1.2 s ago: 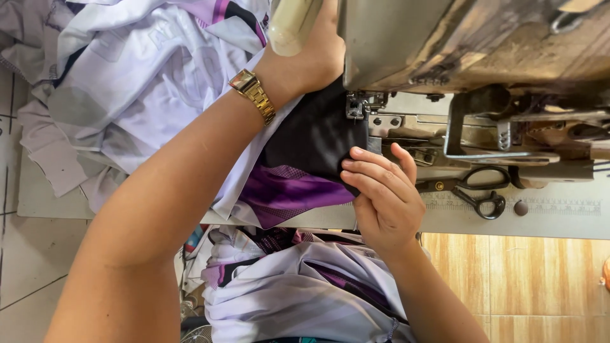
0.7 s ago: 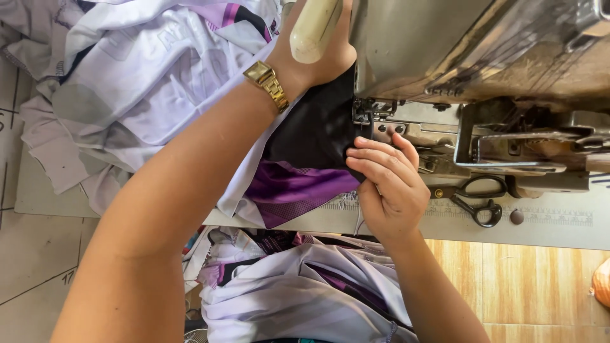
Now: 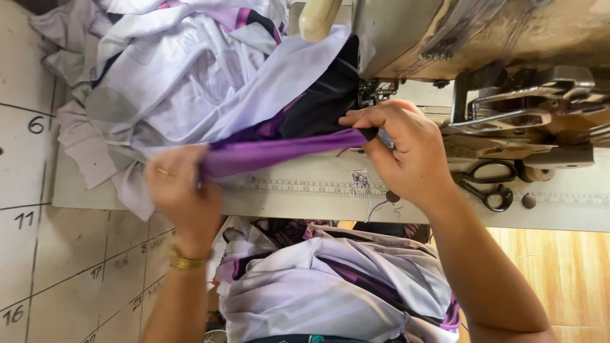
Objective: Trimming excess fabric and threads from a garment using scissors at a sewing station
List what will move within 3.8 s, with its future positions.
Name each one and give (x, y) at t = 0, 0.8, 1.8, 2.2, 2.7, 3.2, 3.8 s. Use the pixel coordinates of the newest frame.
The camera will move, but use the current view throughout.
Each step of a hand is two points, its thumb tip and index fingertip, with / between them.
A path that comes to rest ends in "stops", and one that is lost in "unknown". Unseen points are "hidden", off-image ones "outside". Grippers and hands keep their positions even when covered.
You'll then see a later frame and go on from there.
lavender, purple and black jersey: (262, 114) (264, 168) (289, 149) (289, 139) (289, 126) (276, 126) (222, 137)
left hand: (200, 162)/(207, 148) (157, 289)/(198, 256) (356, 70)/(358, 56) (359, 51)/(352, 36) (354, 21)/(351, 13) (336, 232)/(330, 219) (89, 256)/(135, 234)
right hand: (370, 136)/(359, 128) (346, 226)/(334, 224) (381, 215)/(351, 212) (376, 184)/(351, 183) (383, 151)/(355, 149) (355, 146)/(354, 145) (361, 153)/(359, 153)

